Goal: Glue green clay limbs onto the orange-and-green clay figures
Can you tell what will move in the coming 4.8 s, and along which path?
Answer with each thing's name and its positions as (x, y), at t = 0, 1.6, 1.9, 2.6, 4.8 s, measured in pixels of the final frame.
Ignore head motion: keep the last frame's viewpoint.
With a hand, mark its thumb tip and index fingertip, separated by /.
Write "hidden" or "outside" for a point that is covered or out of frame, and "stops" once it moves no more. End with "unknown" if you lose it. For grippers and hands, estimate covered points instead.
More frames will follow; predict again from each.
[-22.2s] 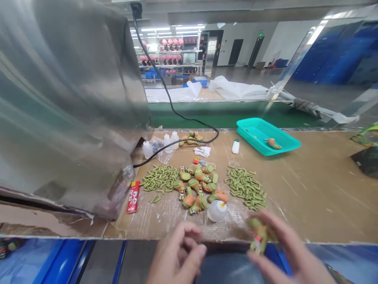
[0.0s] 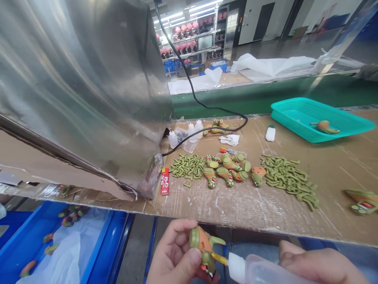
orange-and-green clay figure: (203, 248) (202, 249) (202, 247) (182, 230) hidden
left hand: (198, 250)/(195, 226) (200, 253)/(194, 228) (199, 247)/(195, 226) (179, 229)/(177, 214) unknown

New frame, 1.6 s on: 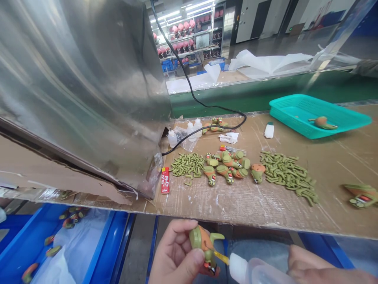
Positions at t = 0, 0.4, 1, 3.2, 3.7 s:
orange-and-green clay figure: (203, 246) (203, 244) (183, 228) hidden hidden
left hand: (201, 250)/(195, 226) (201, 244)/(196, 224) (180, 227)/(177, 212) unknown

